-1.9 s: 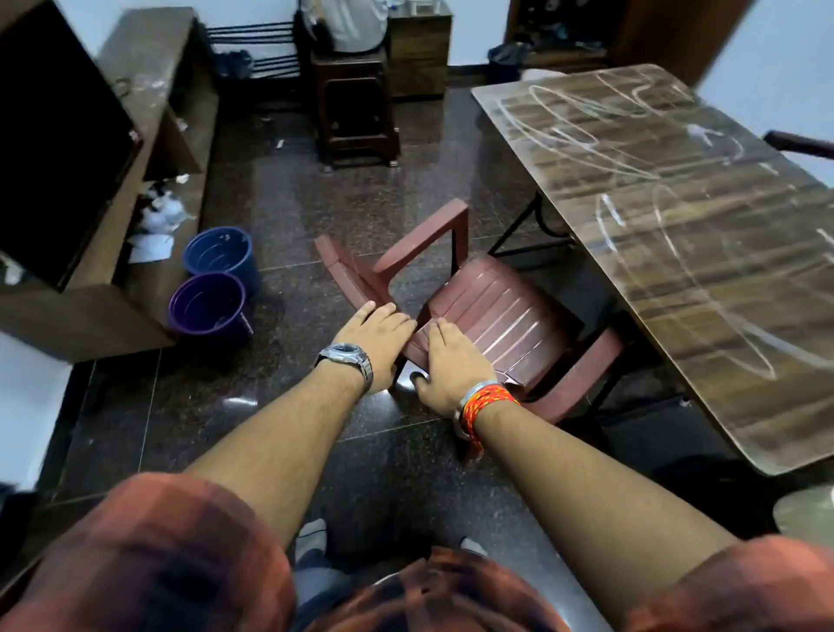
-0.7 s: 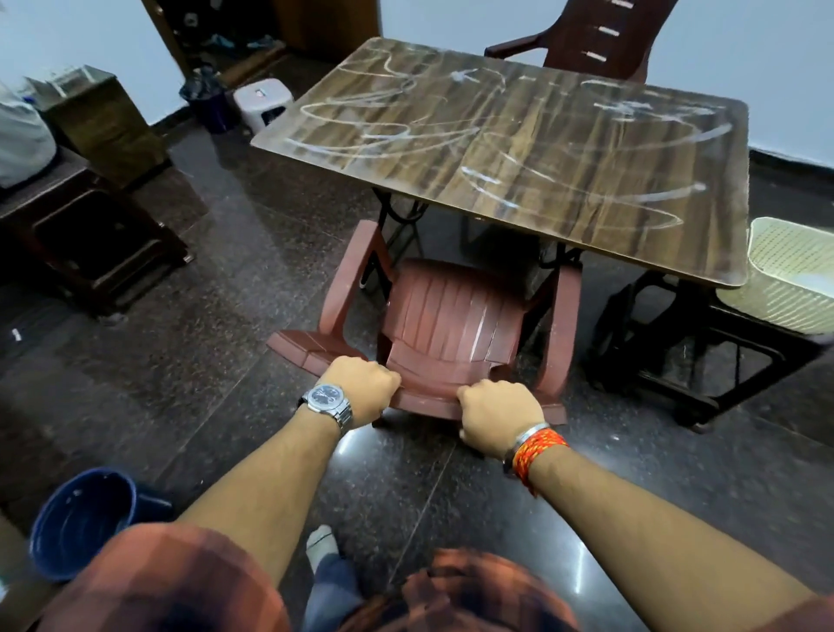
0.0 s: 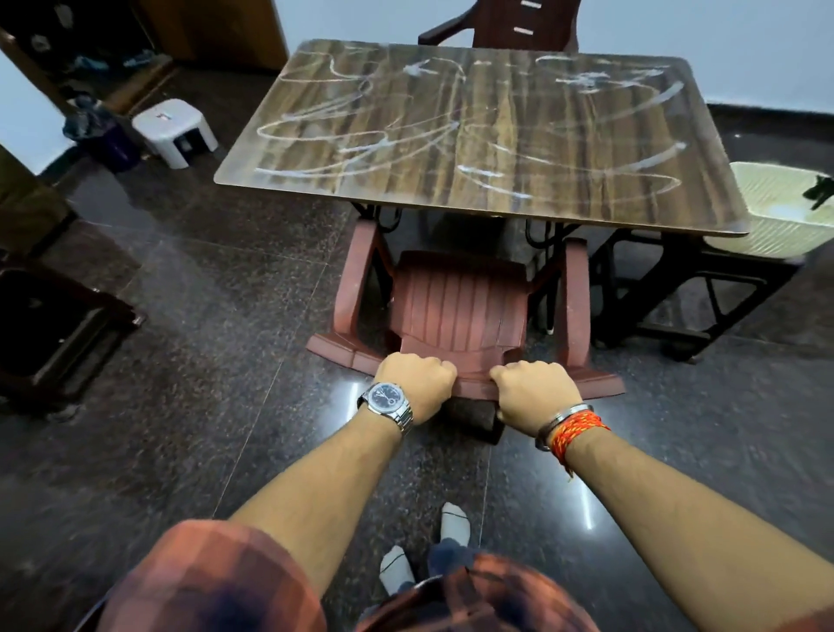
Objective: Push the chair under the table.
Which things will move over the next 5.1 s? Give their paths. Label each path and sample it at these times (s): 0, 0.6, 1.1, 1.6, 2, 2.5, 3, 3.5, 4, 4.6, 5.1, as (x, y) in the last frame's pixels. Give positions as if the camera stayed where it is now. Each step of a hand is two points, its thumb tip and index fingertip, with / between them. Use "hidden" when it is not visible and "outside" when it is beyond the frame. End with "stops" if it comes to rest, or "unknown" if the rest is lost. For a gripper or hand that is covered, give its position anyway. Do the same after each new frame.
maroon plastic armchair: (459, 326) (459, 300) (465, 280) (459, 272) (457, 275) (457, 260) stops
left hand: (431, 384)/(434, 375) (439, 344)/(436, 338) (449, 308)/(448, 305) (433, 299)/(433, 297) (452, 318)/(440, 301) (274, 221)/(257, 195) (148, 131)/(134, 106) (147, 65)/(142, 37) (215, 4)/outside outside outside
right hand: (496, 395)/(496, 380) (496, 354)/(496, 344) (506, 322)/(507, 309) (488, 312)/(490, 300) (451, 323)/(464, 305) (316, 219)/(327, 192) (181, 132)/(195, 104) (176, 59)/(195, 41) (226, 2)/outside outside outside

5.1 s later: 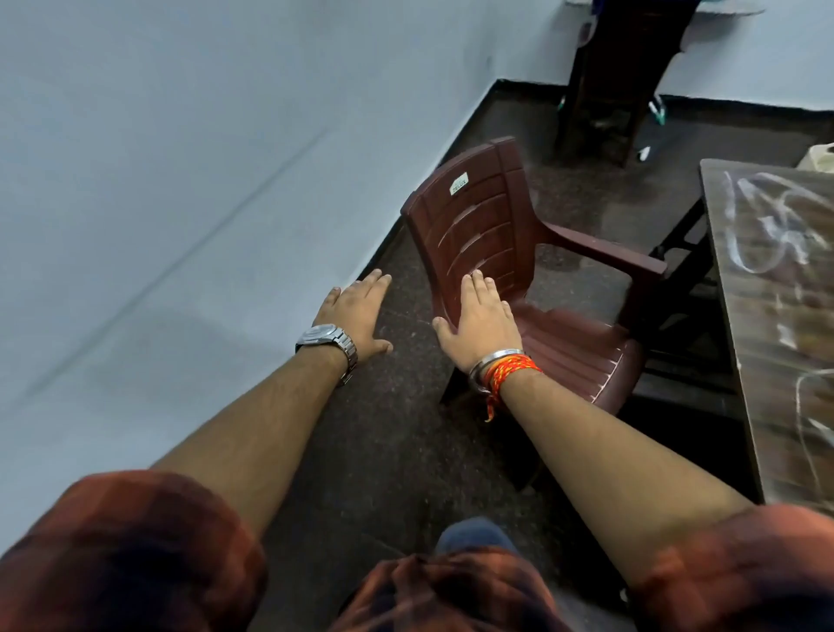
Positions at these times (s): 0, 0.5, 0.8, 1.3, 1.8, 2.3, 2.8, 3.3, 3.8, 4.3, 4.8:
maroon plastic armchair: (528, 293) (528, 293) (528, 293) (504, 290) (559, 334) (585, 364) (607, 380) (622, 376) (624, 380) (627, 387) (643, 394)
left hand: (392, 345)/(384, 270) (383, 215)/(417, 175) (418, 185)/(454, 164) (447, 183)/(468, 192) (490, 223)/(495, 223) (517, 243)/(526, 247) (539, 254)/(546, 257) (562, 242)/(569, 246) (555, 248)/(563, 251) (556, 246)/(565, 249) (573, 197)/(594, 207)
right hand: (437, 315)/(469, 272) (405, 206)/(443, 187) (413, 185)/(459, 181) (431, 192)/(461, 190) (473, 237)/(486, 235) (499, 259)/(516, 263) (529, 279)/(543, 282) (551, 265)/(562, 266) (546, 274)/(556, 275) (545, 270)/(559, 272) (590, 209)/(609, 232)

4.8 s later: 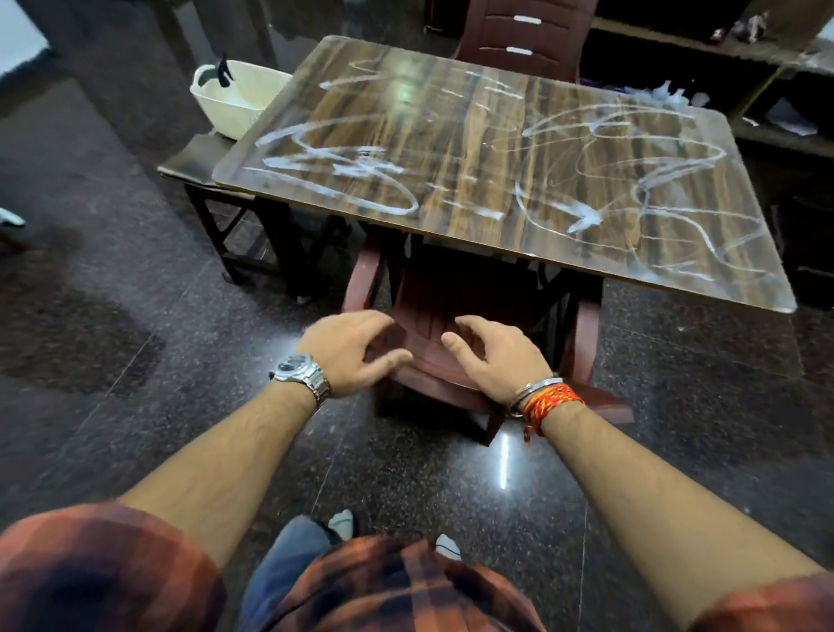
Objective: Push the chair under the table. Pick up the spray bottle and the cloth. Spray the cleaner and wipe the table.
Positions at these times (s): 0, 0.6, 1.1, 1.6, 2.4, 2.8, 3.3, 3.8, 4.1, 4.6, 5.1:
white spray bottle with black nozzle: (227, 81) (227, 81) (227, 81) (227, 81) (227, 81) (223, 78) (204, 36) (236, 30) (269, 54) (284, 69) (257, 95)
red and white checkered cloth: hidden hidden (261, 104) (261, 104) hidden hidden (254, 58) (311, 46) (352, 64) (364, 63) (354, 77)
left hand: (408, 354)/(389, 326) (184, 211)/(162, 178) (163, 121)/(144, 95) (199, 95)/(188, 75) (211, 92)/(228, 75) (236, 88)/(234, 80) (222, 38)/(219, 39) (276, 4)/(271, 35) (313, 26)/(306, 53) (333, 45)/(318, 67) (312, 80)/(297, 86)
right hand: (447, 336)/(456, 319) (224, 213)/(247, 182) (195, 118)/(214, 97) (217, 93)/(238, 84) unknown

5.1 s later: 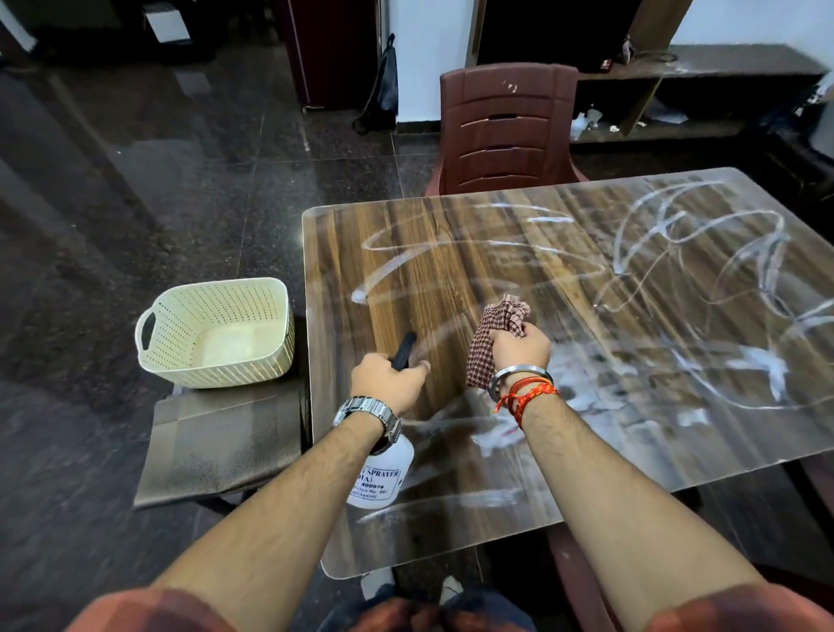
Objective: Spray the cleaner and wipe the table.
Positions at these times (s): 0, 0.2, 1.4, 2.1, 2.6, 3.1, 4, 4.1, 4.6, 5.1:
white spray bottle with black nozzle: (383, 443) (396, 481) outside (301, 582) (280, 553) (279, 454) (354, 364) (351, 360) (329, 332) (314, 305)
red and white checkered cloth: (495, 339) (510, 350) (526, 434) (536, 466) (370, 478) (356, 404) (466, 284) (459, 286) (389, 252) (330, 228)
left hand: (428, 359)/(410, 378) (453, 398)/(429, 412) (444, 518)/(430, 545) (333, 467)/(319, 506) (318, 451)/(308, 477) (306, 368)/(298, 390) (382, 301)/(368, 321) (382, 292)/(365, 318) (353, 267)/(346, 290) (334, 247)/(327, 272)
right hand: (498, 321)/(495, 329) (516, 331)/(509, 341) (503, 442)/(523, 406) (508, 473)/(515, 438) (355, 515)/(346, 475) (328, 437)/(322, 409) (443, 291)/(452, 272) (431, 292)/(442, 274) (385, 267)/(377, 250) (316, 242)/(307, 230)

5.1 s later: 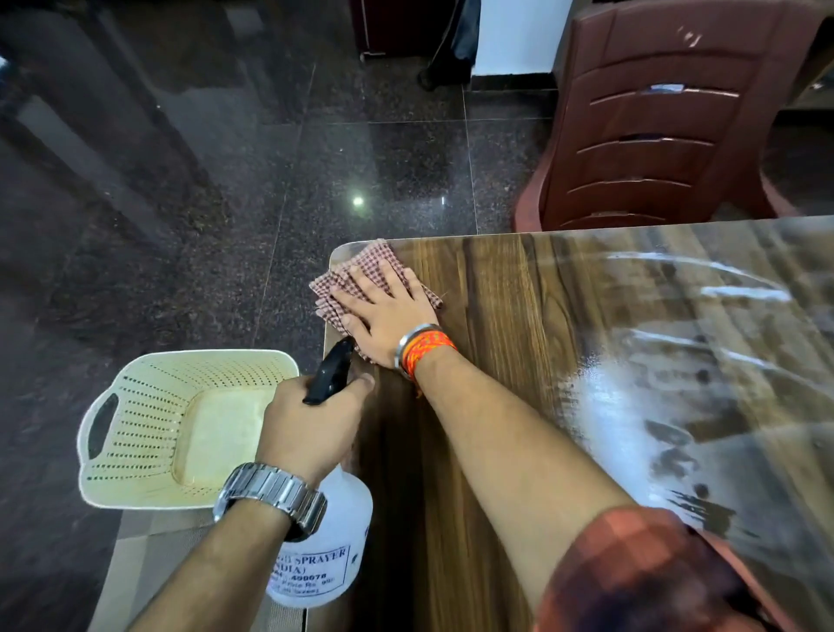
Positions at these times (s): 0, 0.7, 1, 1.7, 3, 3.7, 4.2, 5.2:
white spray bottle with black nozzle: (319, 508) (315, 519) (343, 560) outside outside outside outside outside
red and white checkered cloth: (369, 292) (451, 289) (392, 382) (529, 493) outside outside outside outside
left hand: (367, 376)/(353, 407) (359, 383)/(345, 415) (383, 419)/(373, 445) (471, 547)/(444, 577) outside outside outside outside
right hand: (346, 316)/(335, 289) (418, 300)/(423, 265) (377, 423)/(367, 381) (517, 538)/(505, 479) outside outside outside outside

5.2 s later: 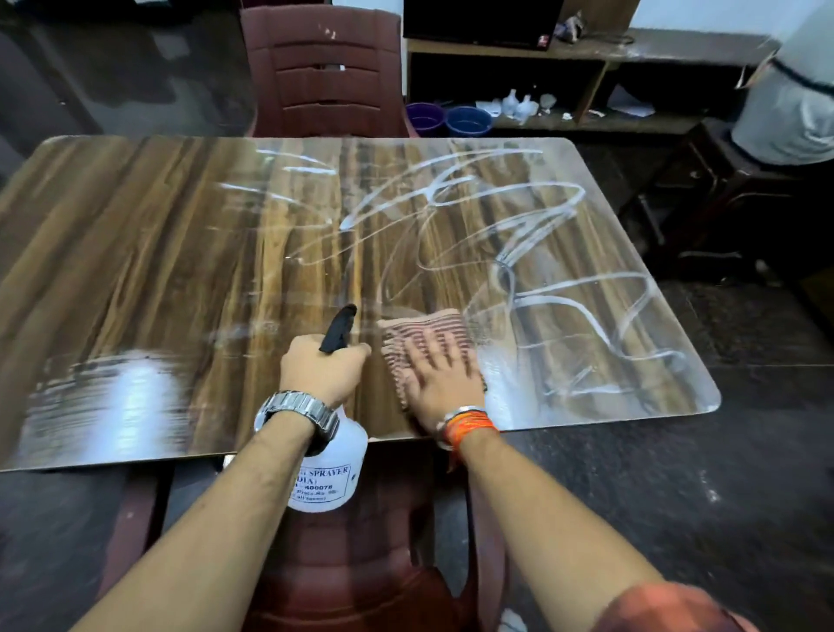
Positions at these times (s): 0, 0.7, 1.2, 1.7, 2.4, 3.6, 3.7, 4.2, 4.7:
white spray bottle with black nozzle: (327, 437) (513, 432) (511, 397) (427, 348) (444, 293) (299, 345) (289, 343) (265, 361) (331, 379)
red and white checkered cloth: (430, 354) (648, 364) (599, 319) (439, 321) (466, 250) (289, 290) (285, 320) (242, 264) (341, 314)
left hand: (363, 347)/(347, 368) (532, 341)/(515, 368) (525, 321)/(514, 341) (441, 274)/(430, 294) (452, 233)/(451, 248) (282, 276)/(276, 302) (276, 279)/(271, 296) (245, 296)/(248, 309) (307, 296)/(307, 321)
right hand: (409, 372)/(412, 339) (627, 379)/(626, 351) (584, 330)/(582, 299) (436, 355)/(412, 336) (469, 267)/(452, 250) (301, 325)/(276, 317) (304, 355)/(278, 351) (234, 293)/(212, 281) (352, 347)/(322, 329)

